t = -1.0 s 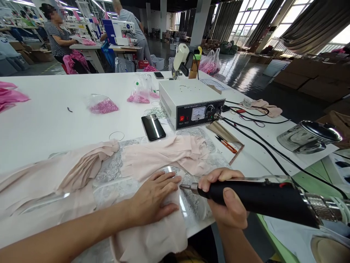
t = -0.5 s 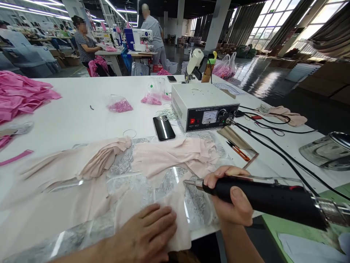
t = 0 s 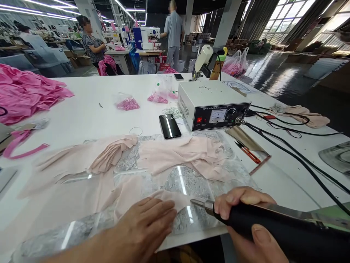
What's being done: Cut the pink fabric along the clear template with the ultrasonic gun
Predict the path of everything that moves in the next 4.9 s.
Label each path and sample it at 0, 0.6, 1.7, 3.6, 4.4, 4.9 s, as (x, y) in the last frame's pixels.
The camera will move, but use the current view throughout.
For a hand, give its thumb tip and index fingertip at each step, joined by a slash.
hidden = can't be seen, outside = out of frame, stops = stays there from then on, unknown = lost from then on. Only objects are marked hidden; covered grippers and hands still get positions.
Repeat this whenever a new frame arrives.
black ultrasonic cutting gun: (279, 230) (275, 227) (254, 215) (185, 217) stops
pale pink fabric piece: (142, 203) (141, 198) (137, 198) (69, 229) (73, 206) (75, 205)
left hand: (167, 225)/(177, 214) (170, 221)/(180, 209) (169, 221)/(179, 212) (95, 205)/(87, 202) (38, 221)/(51, 232) unknown
right hand: (259, 221)/(248, 205) (259, 220)/(244, 202) (227, 203)/(220, 192) (159, 227)/(165, 185) (110, 199)/(97, 209) (105, 216)/(92, 215)

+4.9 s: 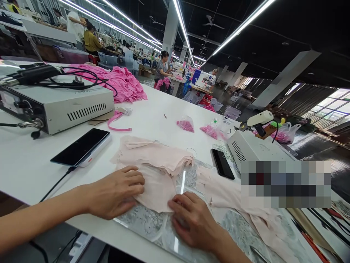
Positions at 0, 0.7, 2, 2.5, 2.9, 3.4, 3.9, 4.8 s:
black ultrasonic cutting gun: (260, 256) (260, 256) (260, 256) outside outside outside outside outside
pale pink fabric piece: (153, 188) (162, 162) hidden hidden hidden hidden hidden hidden
pale pink fabric piece: hidden hidden (242, 191) (243, 197) (230, 211) (210, 231) (201, 229) (217, 225)
right hand: (176, 215)/(168, 207) (186, 156)/(182, 159) unknown

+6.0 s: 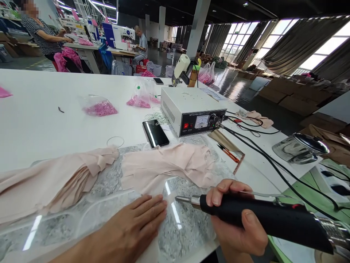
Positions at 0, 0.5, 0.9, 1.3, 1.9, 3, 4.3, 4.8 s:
black ultrasonic cutting gun: (262, 217) (261, 214) (258, 212) (256, 208) (250, 205) (241, 207) (247, 215) (255, 217)
pale pink fabric piece: (134, 237) (133, 239) (133, 238) (128, 239) (127, 240) (118, 252) (117, 253) (114, 258)
left hand: (154, 227)/(170, 216) (154, 227)/(170, 215) (154, 226)/(170, 215) (156, 227)/(170, 215) (156, 228)/(169, 215) (157, 229)/(169, 216) (157, 230)/(170, 217) (158, 236)/(169, 220)
right hand: (249, 210)/(234, 191) (253, 209)/(238, 191) (245, 207)/(232, 193) (241, 201)/(231, 188) (234, 198)/(225, 185) (220, 200)/(211, 191) (230, 211)/(218, 196) (234, 210)/(223, 196)

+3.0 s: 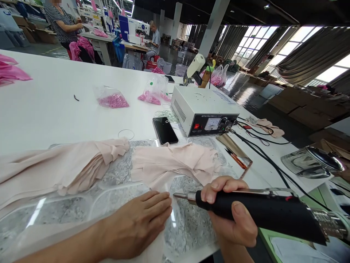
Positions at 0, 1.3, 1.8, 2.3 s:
black ultrasonic cutting gun: (260, 210) (267, 219) (275, 221) (278, 226)
pale pink fabric piece: (129, 237) (128, 239) (125, 243) outside
left hand: (166, 221)/(177, 211) (166, 223)/(177, 212) (166, 228)/(177, 215) (134, 248)/(150, 231)
right hand: (236, 201)/(227, 192) (247, 213)/(235, 197) (252, 213)/(240, 198) (251, 214)/(240, 199)

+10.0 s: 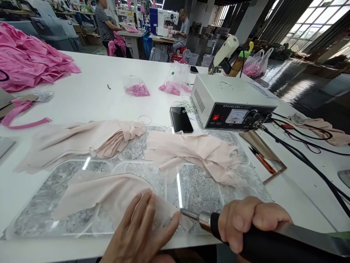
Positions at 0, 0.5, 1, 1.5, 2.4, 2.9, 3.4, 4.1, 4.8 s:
black ultrasonic cutting gun: hidden hidden hidden (246, 230) (232, 226) (224, 225) (220, 221) outside (270, 255)
pale pink fabric piece: (120, 197) (119, 196) (118, 197) (118, 197) (117, 197) (117, 196) (118, 196) (126, 206) (113, 207)
left hand: (181, 259)/(180, 213) outside/(179, 212) outside/(177, 210) outside/(178, 211) (178, 256)/(178, 211) (176, 255)/(177, 212) (178, 257)/(177, 212) (145, 194)/(147, 194) (122, 185)/(120, 188)

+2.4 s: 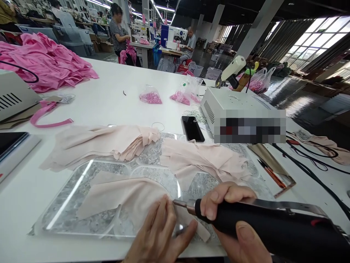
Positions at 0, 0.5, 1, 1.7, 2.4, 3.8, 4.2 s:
black ultrasonic cutting gun: (273, 229) (266, 227) (260, 224) outside (306, 260) (287, 261) (280, 255)
pale pink fabric piece: (137, 199) (136, 198) (136, 198) (144, 209) (133, 209) (138, 209) (136, 209)
left hand: outside/(198, 217) (197, 262)/(198, 218) outside/(196, 218) (162, 198)/(164, 199) (142, 188)/(139, 190) (169, 192)/(170, 197) (168, 191)/(171, 195)

